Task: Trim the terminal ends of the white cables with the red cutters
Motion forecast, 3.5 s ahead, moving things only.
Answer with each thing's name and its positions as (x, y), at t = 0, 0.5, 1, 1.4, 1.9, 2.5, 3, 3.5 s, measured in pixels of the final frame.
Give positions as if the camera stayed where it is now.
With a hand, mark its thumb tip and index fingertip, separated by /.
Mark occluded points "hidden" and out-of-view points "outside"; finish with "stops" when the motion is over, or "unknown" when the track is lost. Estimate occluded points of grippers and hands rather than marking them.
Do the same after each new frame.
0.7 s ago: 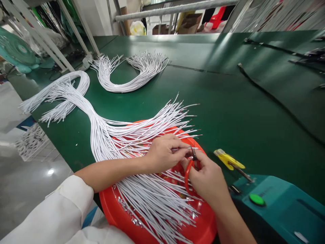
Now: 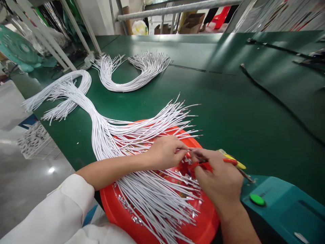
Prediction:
red-handled cutters: (207, 165) (197, 163) (218, 165) (222, 161) (212, 166) (200, 160) (195, 159) (194, 159)
white cable: hidden hidden (191, 159) (188, 148) (191, 151) (185, 147) stops
left hand: (184, 150)/(188, 153) (185, 160)/(182, 160) (191, 157)/(195, 159) (188, 148)/(190, 147) (188, 151)/(189, 150) (185, 140)/(187, 138) (187, 148)/(190, 149) (186, 148)/(188, 148)
right hand: (195, 157)/(191, 151) (190, 160)/(191, 157) (195, 159)/(201, 154) (199, 151)/(210, 149) (193, 152)/(202, 155) (187, 151)/(192, 153) (189, 156)/(193, 151) (192, 158)/(192, 151)

